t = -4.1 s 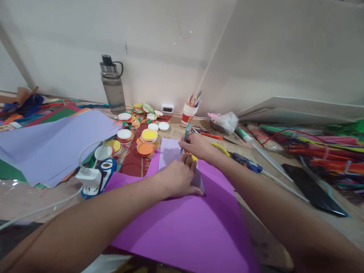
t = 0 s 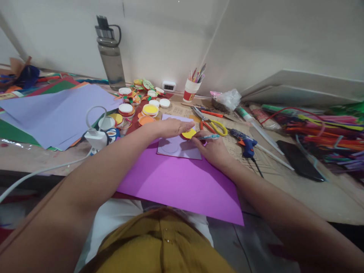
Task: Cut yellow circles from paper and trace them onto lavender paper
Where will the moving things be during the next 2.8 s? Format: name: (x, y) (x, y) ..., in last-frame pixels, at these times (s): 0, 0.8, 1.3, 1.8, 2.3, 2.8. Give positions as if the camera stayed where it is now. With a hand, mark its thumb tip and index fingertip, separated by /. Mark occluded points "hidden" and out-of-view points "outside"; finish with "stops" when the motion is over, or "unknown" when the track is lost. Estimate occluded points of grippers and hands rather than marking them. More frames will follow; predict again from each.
teal pen: (207, 138) (211, 135) (220, 130) (224, 129) (217, 130) (219, 109)
yellow paper circle template: (189, 133) (190, 134) (189, 133) (190, 124) (180, 115) (176, 114)
left hand: (195, 124)/(190, 129) (195, 127)/(189, 131) (193, 126)/(195, 124) (191, 132)/(193, 116) (186, 116)/(179, 111) (181, 118)/(176, 107)
right hand: (193, 138)/(191, 141) (197, 136)/(195, 139) (204, 130)/(204, 135) (208, 127)/(208, 131) (202, 128)/(201, 131) (204, 108)/(202, 111)

